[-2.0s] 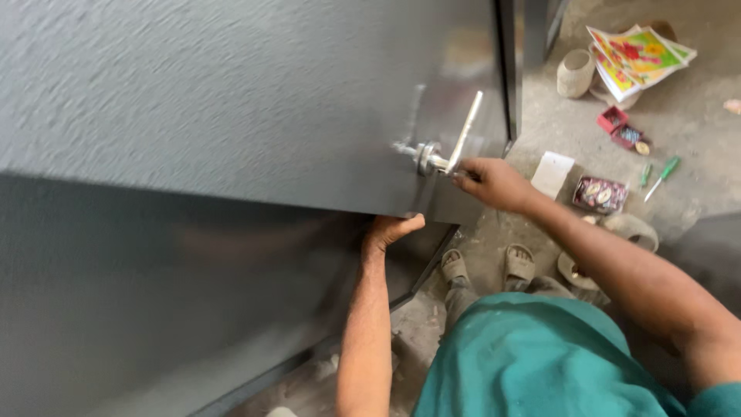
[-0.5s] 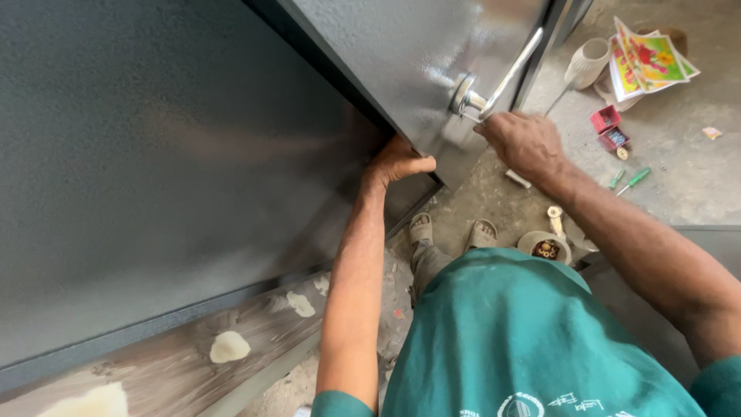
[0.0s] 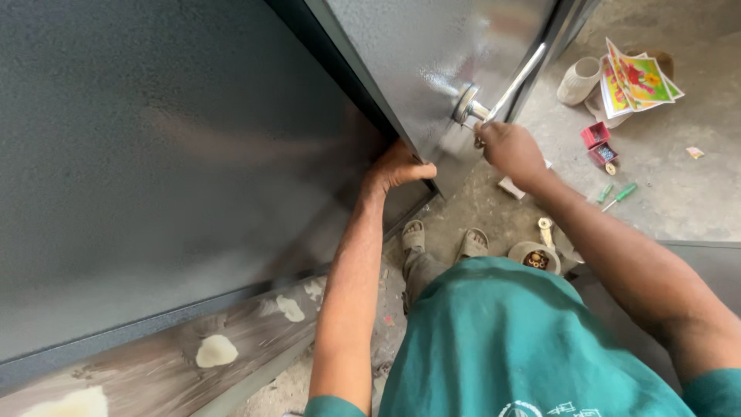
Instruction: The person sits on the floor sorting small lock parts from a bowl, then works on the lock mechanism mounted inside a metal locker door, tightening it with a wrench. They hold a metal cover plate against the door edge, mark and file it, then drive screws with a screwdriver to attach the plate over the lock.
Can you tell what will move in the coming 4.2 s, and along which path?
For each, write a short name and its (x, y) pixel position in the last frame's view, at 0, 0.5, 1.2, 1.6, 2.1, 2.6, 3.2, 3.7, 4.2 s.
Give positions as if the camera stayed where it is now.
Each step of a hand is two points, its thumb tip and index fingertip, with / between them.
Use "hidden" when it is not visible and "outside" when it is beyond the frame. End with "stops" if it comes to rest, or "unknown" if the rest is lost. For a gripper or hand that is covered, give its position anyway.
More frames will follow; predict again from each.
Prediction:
grey metal locker door with handle: (440, 75) (458, 73) (443, 60) (448, 54) (608, 85) (600, 100) stops
keys tied on a string: (475, 132) (484, 133) (478, 130) (571, 129) (651, 208) (433, 57) (411, 30) stops
small steel wrench: hidden hidden hidden hidden hidden (413, 228) (479, 240) (519, 256) hidden
grey and brown metal cover plate: hidden hidden hidden hidden (434, 116) (434, 116) (434, 116) (432, 101) (431, 96)
left hand: (431, 170)/(432, 142) (440, 170)/(443, 144) (438, 171)/(439, 150) (448, 180)/(452, 152) (493, 187)/(501, 174) (421, 183)/(431, 194) (453, 159)/(454, 150) (444, 132)/(413, 119) (447, 131)/(412, 120)
right hand: (479, 132)/(483, 148) (487, 129)/(490, 151) (482, 138)/(491, 140) (576, 126)/(569, 140) (621, 195)/(624, 188) (448, 53)/(438, 57) (478, 223)/(480, 226) (513, 254)/(516, 257) (496, 260)/(499, 259)

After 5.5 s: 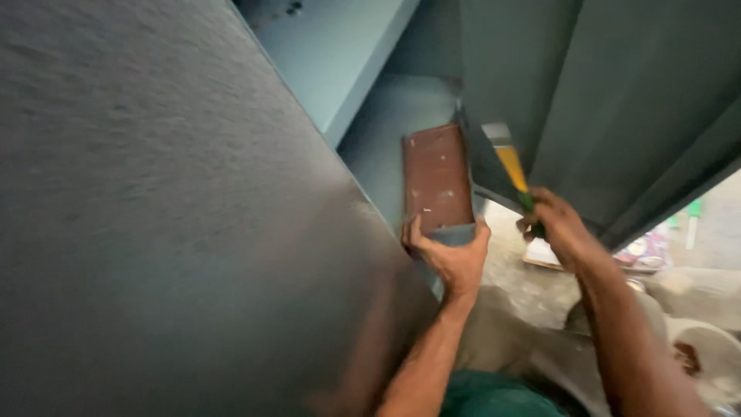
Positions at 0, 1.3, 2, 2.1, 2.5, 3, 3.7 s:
grey and brown metal cover plate: (439, 177) (500, 315) (590, 264) (604, 239) (631, 141) outside outside
green-handled screwdriver with yellow sleeve: (515, 177) (545, 378) (617, 351) (649, 329) (667, 221) outside outside
left hand: (477, 218)/(417, 214) (489, 241)/(514, 230) (539, 231)/(561, 227) (544, 189)/(568, 195) (652, 207)/(660, 195) outside outside
right hand: (532, 207)/(519, 191) (567, 320)/(545, 301) (661, 298)/(634, 283) (693, 261)/(688, 231) (596, 204)/(608, 185) outside outside

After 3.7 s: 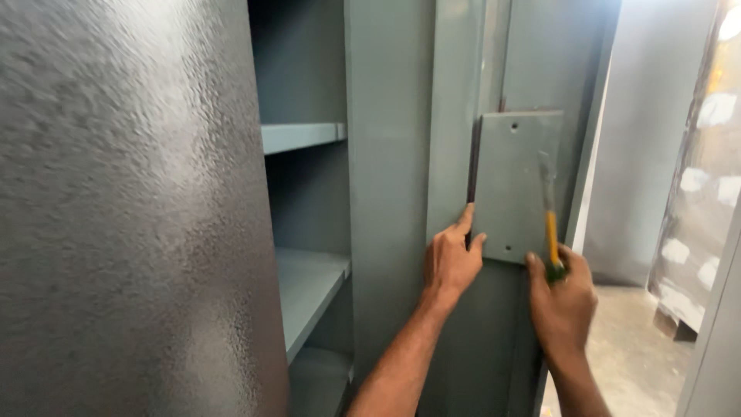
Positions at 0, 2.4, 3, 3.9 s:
grey and brown metal cover plate: (516, 188) (514, 187) (504, 181) (504, 177)
green-handled screwdriver with yellow sleeve: (552, 232) (490, 251) (470, 256) (472, 264)
small screw: hidden hidden (567, 251) (528, 246)
left hand: (481, 232)/(469, 204) (506, 259)/(519, 204) (488, 250)/(477, 205) (490, 248)/(479, 225)
right hand: (537, 264)/(564, 257) (602, 291)/(608, 294) (574, 255)/(570, 252) (533, 250)/(533, 245)

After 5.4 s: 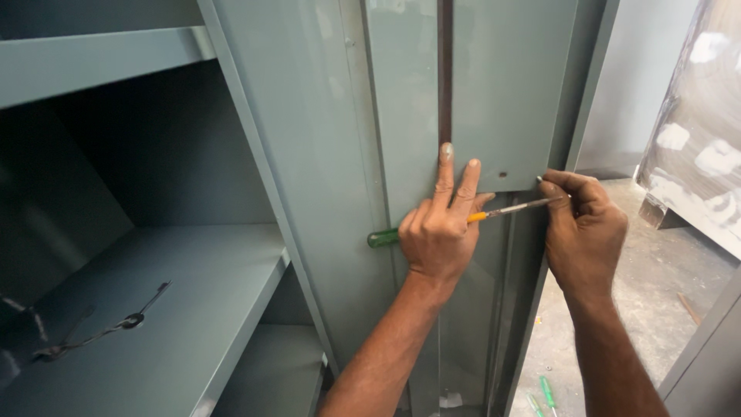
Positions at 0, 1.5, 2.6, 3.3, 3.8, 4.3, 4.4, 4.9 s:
grey and brown metal cover plate: (505, 87) (498, 80) (494, 77) (496, 78) (497, 78) (504, 73) stops
small screw: (540, 178) (535, 176) (528, 172) (529, 172) (530, 172) (519, 172) (517, 172) (533, 165)
right hand: (548, 184)/(545, 178) (543, 184)/(542, 176) (536, 174)/(536, 168) (539, 179)/(539, 172) (539, 176)/(539, 169) (531, 180)/(529, 169) (531, 177)/(530, 168) (543, 171)/(541, 165)

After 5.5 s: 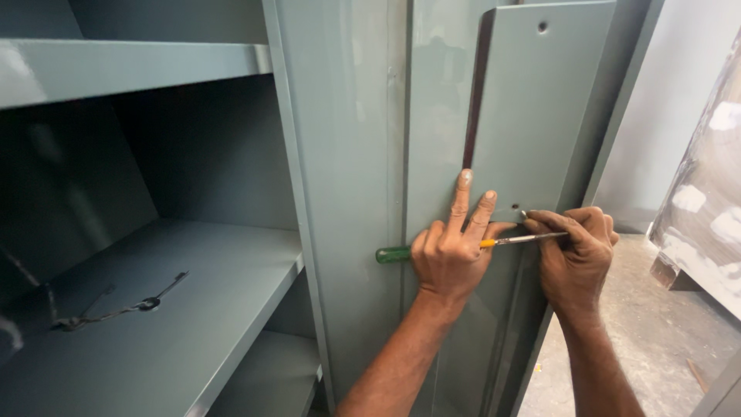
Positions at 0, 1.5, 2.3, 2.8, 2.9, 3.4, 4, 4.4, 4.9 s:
grey and brown metal cover plate: (533, 116) (538, 117) (532, 116) (549, 114) (552, 116) (552, 110) stops
green-handled screwdriver with yellow sleeve: (475, 246) (464, 247) (480, 201) (536, 98) stops
left hand: (508, 221)/(492, 189) (489, 223)/(480, 200) (502, 173)/(492, 143) (544, 128)/(562, 3) (542, 127)/(559, 7) (543, 122)/(561, 11) (546, 120)/(565, 4) (545, 115)/(565, 11) (546, 120)/(563, 12)
right hand: (529, 222)/(533, 214) (527, 218)/(526, 211) (515, 217)/(522, 207) (518, 216)/(521, 205) (518, 212)/(523, 204) (517, 208)/(527, 206) (515, 209)/(530, 212) (512, 207)/(539, 218) (516, 218)/(530, 211)

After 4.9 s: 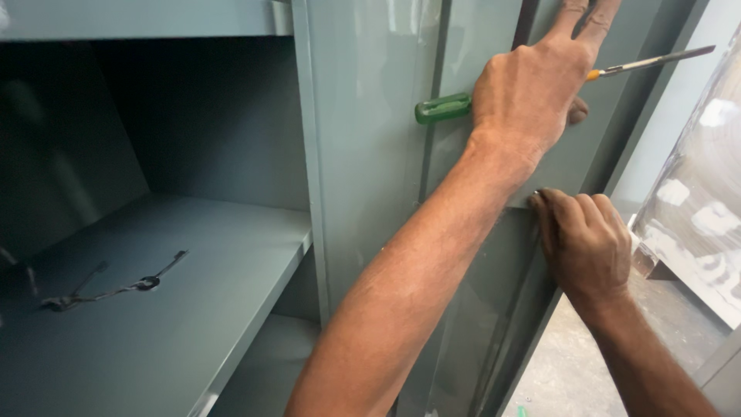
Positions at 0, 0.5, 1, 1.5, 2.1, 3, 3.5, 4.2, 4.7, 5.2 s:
grey and brown metal cover plate: (574, 95) (576, 93) (577, 92) (562, 92) (557, 96) (551, 97) (557, 92) (558, 88) (562, 91) (568, 87)
green-handled screwdriver with yellow sleeve: (565, 81) (562, 83) (568, 81) (540, 144) (519, 160) (513, 166) (517, 163) (521, 164) stops
small screw: (537, 192) (534, 192) (553, 194) (571, 195) (549, 195) hidden hidden hidden hidden hidden
left hand: (571, 103)/outside (572, 104)/outside (574, 97)/outside (555, 127)/(607, 117) (486, 230)/(594, 138) (497, 177)/(590, 140) (494, 184)/(593, 139) (496, 178)/(592, 141) (495, 189)/(592, 138) (501, 179)/(594, 138)
right hand: (533, 204)/(548, 197) (532, 201)/(547, 208) (535, 195)/(552, 212) (576, 197)/(580, 194) (549, 202)/(558, 196) (533, 199)/(539, 189) (537, 199)/(542, 185) (535, 202)/(540, 188) (529, 201)/(537, 198) (532, 204)/(537, 196)

